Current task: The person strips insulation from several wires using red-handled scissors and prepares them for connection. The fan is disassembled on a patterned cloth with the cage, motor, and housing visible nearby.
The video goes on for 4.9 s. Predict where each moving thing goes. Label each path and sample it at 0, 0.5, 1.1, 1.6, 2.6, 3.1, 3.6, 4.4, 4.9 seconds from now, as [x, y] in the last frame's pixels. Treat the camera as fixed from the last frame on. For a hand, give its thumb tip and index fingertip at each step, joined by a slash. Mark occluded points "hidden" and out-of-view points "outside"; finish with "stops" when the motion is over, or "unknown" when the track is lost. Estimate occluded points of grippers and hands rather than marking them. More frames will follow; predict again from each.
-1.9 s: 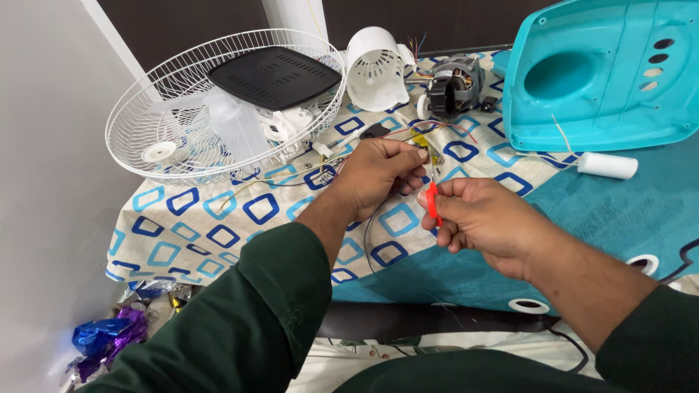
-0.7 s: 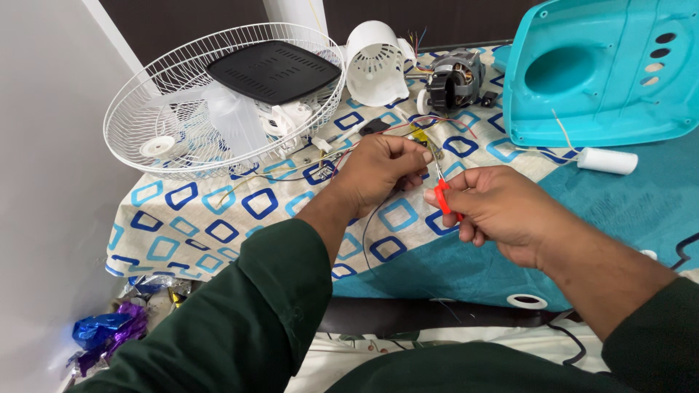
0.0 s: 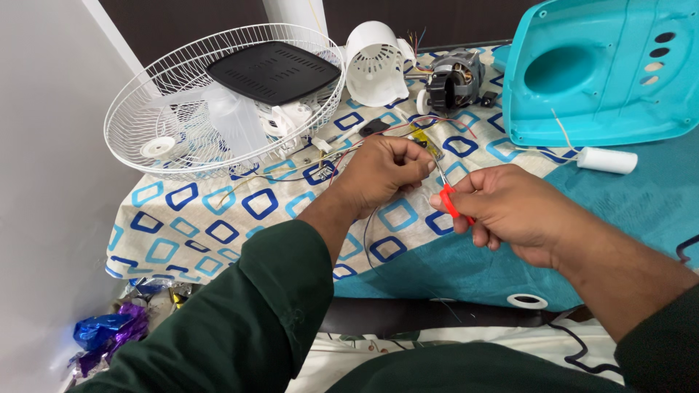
thin dark blue wire: [365, 231] [368, 229] [373, 230] [410, 222] [385, 227] [381, 227] [396, 223] [419, 216] [403, 220]

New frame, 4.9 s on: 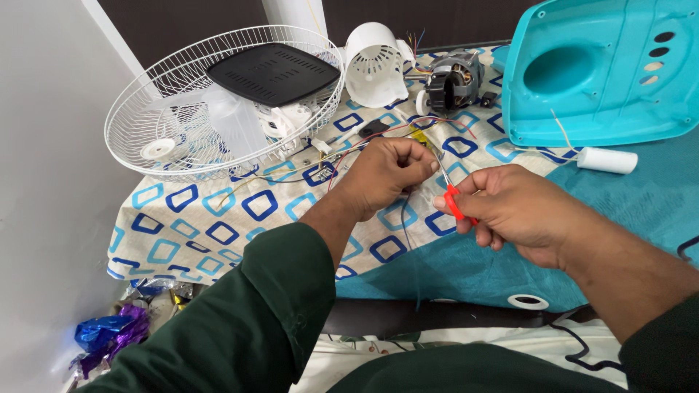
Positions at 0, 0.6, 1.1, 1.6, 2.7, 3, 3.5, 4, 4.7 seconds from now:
red-handled scissors: [451, 192] [451, 194] [468, 185] [471, 180] [446, 193] stops
thin dark blue wire: [403, 222] [394, 224] [394, 227] [396, 228] [394, 228] [393, 227] [393, 228] [392, 229] [424, 213]
right hand: [443, 198]/[448, 210] [443, 199]/[451, 215] [456, 186]/[473, 194] [465, 180]/[478, 191] [441, 198]/[448, 212] [440, 198]/[446, 208] [440, 200]/[448, 207] [445, 201]/[447, 207] [438, 191]/[449, 208]

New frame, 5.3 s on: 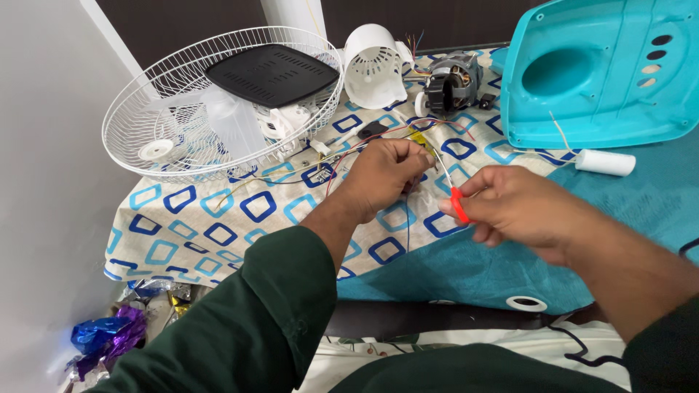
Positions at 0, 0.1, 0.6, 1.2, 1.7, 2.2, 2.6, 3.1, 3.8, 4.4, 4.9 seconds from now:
red-handled scissors: [455, 194] [474, 189] [492, 171] [485, 183] hidden hidden hidden [488, 178] [439, 178] [441, 174] [462, 174]
thin dark blue wire: [408, 225] [408, 225] [407, 225] [415, 224] [412, 235] [430, 276] [420, 261] [411, 248] [442, 312] [438, 262] [422, 247]
left hand: [433, 158]/[431, 171] [432, 157]/[433, 169] [426, 162]/[435, 170] [432, 151]/[438, 160] [436, 122]/[441, 139] [448, 125]/[432, 143] [426, 115]/[422, 129] [425, 121]/[430, 126] [432, 150]/[443, 158] [433, 148]/[437, 155] [415, 132]/[423, 139]
right hand: [448, 199]/[458, 198] [466, 199]/[484, 181] [501, 180]/[502, 167] [463, 145]/[459, 137] [450, 110]/[437, 118] [450, 119]/[439, 131] [470, 100]/[458, 113] [493, 186]/[502, 161] [456, 177]/[453, 170] [448, 187]/[449, 157] [461, 186]/[451, 194]

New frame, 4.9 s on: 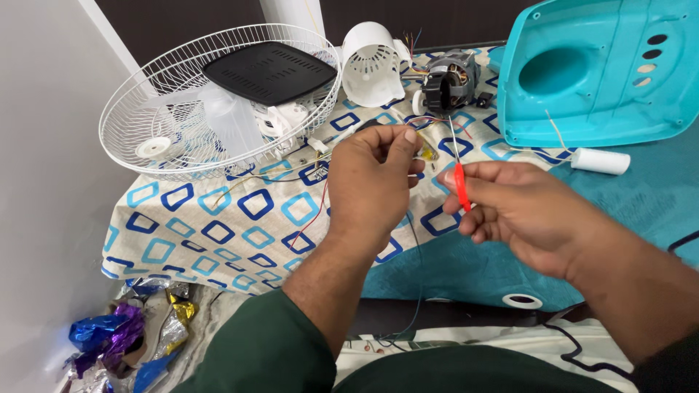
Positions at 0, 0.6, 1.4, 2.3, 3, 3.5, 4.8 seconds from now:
red-handled scissors: [459, 172] [446, 179] [449, 179] [454, 183] [454, 181] [453, 178] [438, 176]
thin dark blue wire: [418, 246] [418, 241] [409, 255] [381, 268] [386, 254] [402, 243] [427, 265]
left hand: [412, 131]/[419, 138] [429, 142]/[435, 150] [430, 148]/[432, 159] [432, 152]/[430, 158] [430, 148]/[430, 154] [429, 147]/[433, 153] [415, 148]/[413, 150]
right hand: [457, 185]/[447, 193] [443, 191]/[429, 197] [449, 195]/[436, 200] [456, 197]/[449, 205] [453, 197]/[446, 205] [450, 192]/[439, 207] [432, 175]/[436, 214]

